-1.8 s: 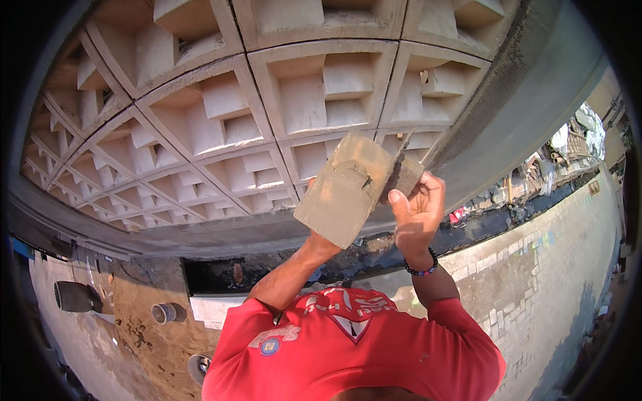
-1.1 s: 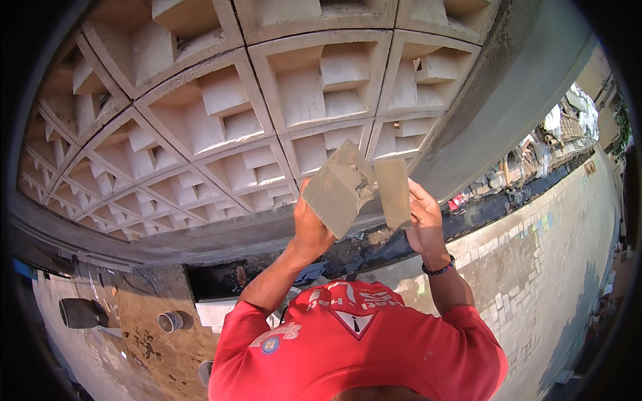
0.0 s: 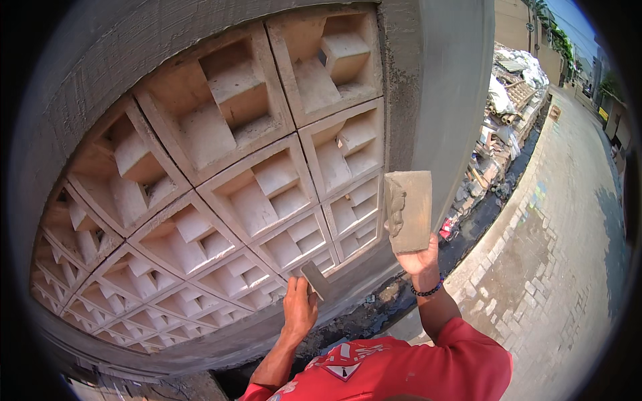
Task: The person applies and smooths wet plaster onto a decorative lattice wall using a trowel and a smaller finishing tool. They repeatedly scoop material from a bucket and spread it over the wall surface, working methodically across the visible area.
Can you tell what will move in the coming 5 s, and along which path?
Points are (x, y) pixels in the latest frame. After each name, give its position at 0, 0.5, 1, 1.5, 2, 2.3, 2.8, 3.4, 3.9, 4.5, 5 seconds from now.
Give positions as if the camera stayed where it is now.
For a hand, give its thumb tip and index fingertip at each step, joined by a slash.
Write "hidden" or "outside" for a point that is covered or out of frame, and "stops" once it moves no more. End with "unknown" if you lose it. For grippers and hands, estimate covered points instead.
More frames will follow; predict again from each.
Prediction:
wide rectangular plastering trowel: (314, 281) (291, 299) (297, 298) (299, 300) (310, 292) (314, 295) (314, 289) stops
narrow wooden-handled finishing trowel: (408, 211) (432, 15) (379, 22) outside (418, 73) outside (406, 78) outside outside (402, 74) outside
left hand: (312, 296)/(309, 281) (292, 311)/(289, 301) (299, 310)/(294, 300) (304, 310)/(298, 301) (313, 303)/(308, 292) stops
right hand: (426, 225)/(406, 205) (447, 22)/(441, 8) (393, 26)/(396, 5) outside (431, 74)/(423, 57) outside (424, 82)/(411, 66) outside (436, 7)/outside (423, 70)/(408, 59) outside

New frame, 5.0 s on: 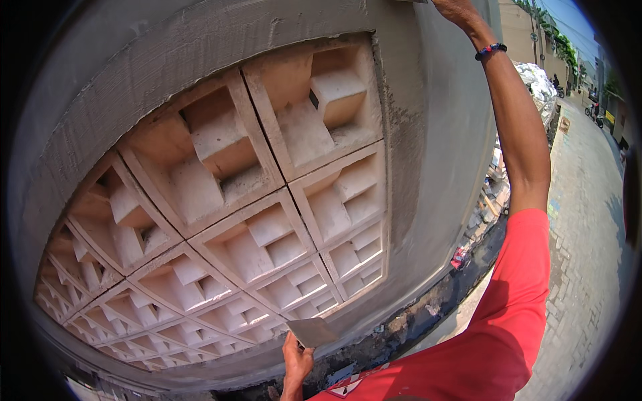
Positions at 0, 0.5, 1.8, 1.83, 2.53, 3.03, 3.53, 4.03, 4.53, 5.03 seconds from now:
narrow wooden-handled finishing trowel: (409, 1) (406, 114) (423, 53) (422, 40) (413, 117) (396, 20) (417, 152) (412, 125) (405, 96) (428, 27)
right hand: outside (426, 117)/(412, 105) (441, 64)/(433, 42) (438, 51)/(429, 31) (429, 120)/(418, 101) (416, 6)/outside (434, 148)/(423, 134) outside (427, 95)/(410, 85) (442, 31)/(433, 15)

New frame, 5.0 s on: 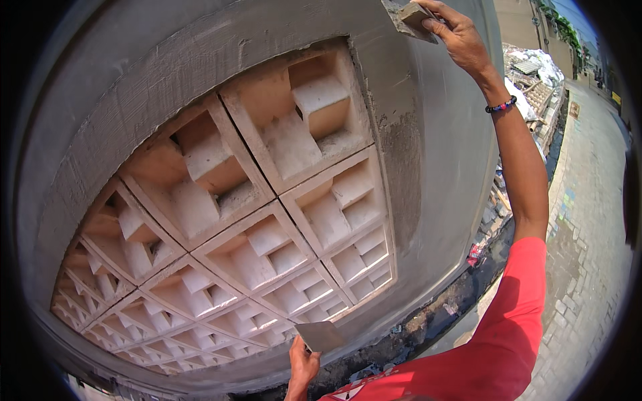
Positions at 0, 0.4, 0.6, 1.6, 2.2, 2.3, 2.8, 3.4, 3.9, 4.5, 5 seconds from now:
wide rectangular plastering trowel: (319, 337) (320, 338) (323, 336) (319, 337) (326, 333) (324, 334) (296, 350) (286, 352) (284, 353) (279, 355) (277, 358)
narrow wooden-handled finishing trowel: (410, 20) (392, 26) (400, 79) (384, 26) (396, 120) (375, 89) (208, 47) (278, 26) (148, 111) (127, 106) outside
left hand: (320, 347)/(316, 334) (321, 347)/(317, 335) (322, 347)/(320, 334) (321, 347)/(318, 334) (323, 345)/(320, 330) (322, 345)/(318, 331) (300, 360)/(292, 348) (289, 362)/(283, 350) (286, 363)/(279, 351) (283, 364)/(276, 354) (279, 366)/(273, 357)
right hand: (426, 23)/(414, 6) (400, 12)/outside (422, 77)/(405, 65) (394, 15)/(377, 2) (413, 123)/(393, 106) (390, 95)/(373, 77) (210, 48)/(225, 25) (277, 29)/(293, 11) (150, 117)/(155, 83) (133, 107)/(138, 77) outside

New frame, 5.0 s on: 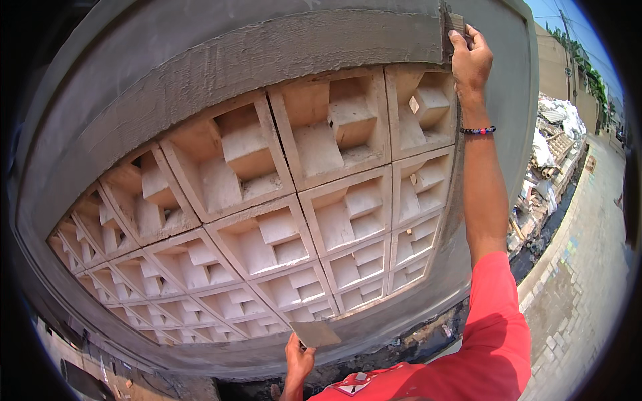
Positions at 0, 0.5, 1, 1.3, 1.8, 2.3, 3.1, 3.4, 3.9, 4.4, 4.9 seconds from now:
wide rectangular plastering trowel: (315, 334) (316, 331) (309, 337) (314, 332) (319, 330) (325, 329) (330, 326) (329, 328) (318, 334) (311, 334) (294, 341)
narrow wooden-handled finishing trowel: (451, 32) (328, 49) (375, 51) (463, 47) (420, 60) (403, 54) (470, 44) (363, 37) (369, 42) (287, 55) (263, 42)
left hand: (315, 343)/(311, 332) (316, 341)/(311, 329) (310, 347)/(305, 336) (314, 342)/(311, 332) (320, 341)/(317, 330) (324, 340)/(322, 328) (331, 335)/(327, 324) (330, 338)/(326, 326) (321, 344)/(315, 333) (313, 343)/(306, 332) (301, 350)/(291, 340)
right hand: (450, 31)/(456, 25) (331, 51)/(346, 34) (378, 55)/(377, 43) (462, 48)/(468, 44) (422, 61)/(429, 48) (405, 58)/(411, 46) (471, 41)/(474, 38) (368, 36)/(376, 23) (368, 42)/(375, 31) (288, 57)/(306, 41) (253, 44)/(266, 30)

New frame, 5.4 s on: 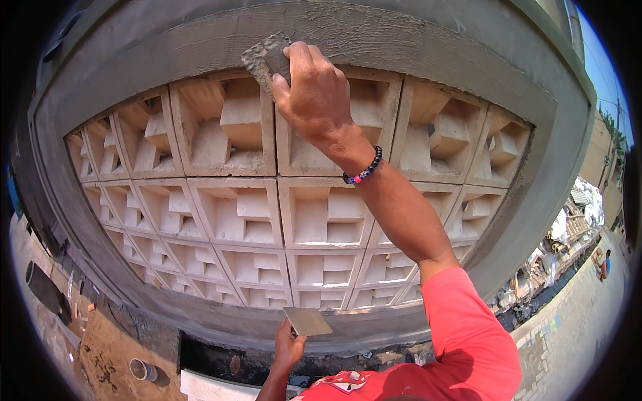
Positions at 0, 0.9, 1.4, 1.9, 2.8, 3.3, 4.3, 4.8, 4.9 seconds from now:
wide rectangular plastering trowel: (307, 321) (294, 325) (290, 326) (288, 329) (287, 333) (299, 330) (334, 323) (351, 320) (357, 319)
narrow wooden-handled finishing trowel: (269, 60) (308, 59) (436, 46) (354, 64) (475, 68) (276, 90) (465, 112) (555, 129) (553, 130)
left hand: (307, 333)/(302, 320) (294, 336)/(289, 325) (293, 336)/(285, 325) (290, 340)/(284, 329) (289, 343)/(285, 332) (301, 341)/(296, 330) (334, 333)/(332, 321) (350, 332)/(350, 320) (354, 333)/(355, 320)
right hand: (288, 71)/(300, 52) (326, 68)/(337, 48) (441, 46)/(455, 45) (362, 70)/(373, 55) (472, 64)/(480, 60) (306, 89)/(311, 71) (479, 119)/(476, 102) (558, 118)/(557, 107) (553, 119)/(551, 108)

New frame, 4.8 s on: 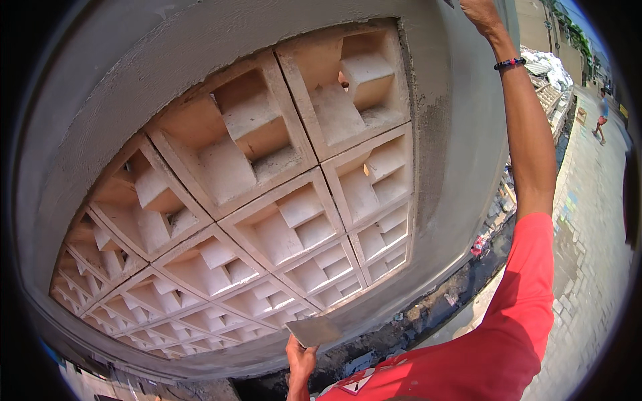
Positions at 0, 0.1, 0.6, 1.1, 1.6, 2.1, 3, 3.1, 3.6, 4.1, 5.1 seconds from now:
wide rectangular plastering trowel: (313, 331) (320, 327) (325, 323) (324, 326) (330, 323) (334, 317) (332, 317) (332, 317) (330, 316) (331, 319) (310, 330)
narrow wooden-handled finishing trowel: (450, 3) (446, 6) (435, 153) (460, 61) (458, 71) (458, 28) (433, 12) (429, 10) (442, 99) (405, 2) (295, 8)
left hand: (318, 342)/(311, 331) (323, 340)/(318, 328) (327, 336)/(323, 324) (329, 338)/(322, 325) (333, 335)/(327, 323) (336, 330)/(332, 318) (333, 329)/(331, 316) (334, 329)/(330, 317) (331, 326)/(328, 314) (333, 331)/(329, 318) (313, 342)/(307, 329)
right hand: outside outside (451, 145)/(441, 130) (466, 70)/(462, 57) (474, 80)/(471, 64) (453, 15)/(441, 1) outside outside (457, 103)/(447, 85) (427, 2)/outside outside

